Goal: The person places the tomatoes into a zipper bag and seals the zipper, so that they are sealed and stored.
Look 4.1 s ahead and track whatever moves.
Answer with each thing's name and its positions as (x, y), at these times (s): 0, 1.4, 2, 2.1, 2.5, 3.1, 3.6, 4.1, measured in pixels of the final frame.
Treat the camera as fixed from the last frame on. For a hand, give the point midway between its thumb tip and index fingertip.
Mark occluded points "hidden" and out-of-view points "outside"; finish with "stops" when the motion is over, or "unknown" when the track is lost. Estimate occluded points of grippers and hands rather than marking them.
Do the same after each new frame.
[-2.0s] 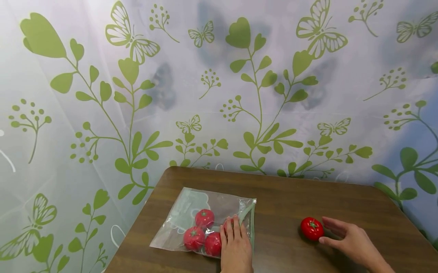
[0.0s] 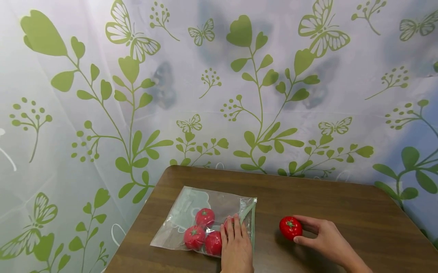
red tomato: (290, 227) (254, 227) (251, 226) (250, 225) (248, 224) hidden hidden (223, 225)
right hand: (297, 230) (258, 229) (255, 228) (254, 227) (252, 227) (241, 230) stops

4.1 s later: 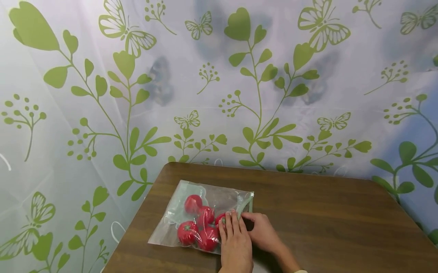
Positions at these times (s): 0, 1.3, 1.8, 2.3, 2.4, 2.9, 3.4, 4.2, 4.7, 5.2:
red tomato: (222, 221) (227, 224) (227, 224) (227, 224) (227, 224) (227, 224) (226, 221) (239, 223) (252, 223) (251, 223)
clear plastic zipper bag: (204, 216) (209, 222) (209, 222) (210, 220) (210, 220) (210, 218) (216, 223) (246, 226) (259, 222) (258, 222)
left hand: (246, 234) (246, 194) (251, 189) (251, 194) (250, 195) (247, 195) (241, 189) (238, 181) stops
right hand: (240, 226) (270, 250) unknown

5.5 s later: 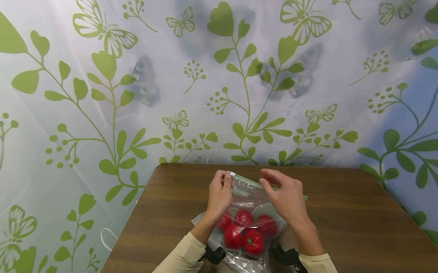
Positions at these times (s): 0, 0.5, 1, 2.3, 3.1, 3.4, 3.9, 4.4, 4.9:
left hand: (233, 178) (236, 179) (235, 179) (239, 180) (236, 176) (235, 173) (238, 171) (240, 172) (239, 176)
right hand: (265, 176) (237, 174) (236, 176) (262, 191) (296, 198) (307, 201) (309, 200) (302, 197) (300, 201)

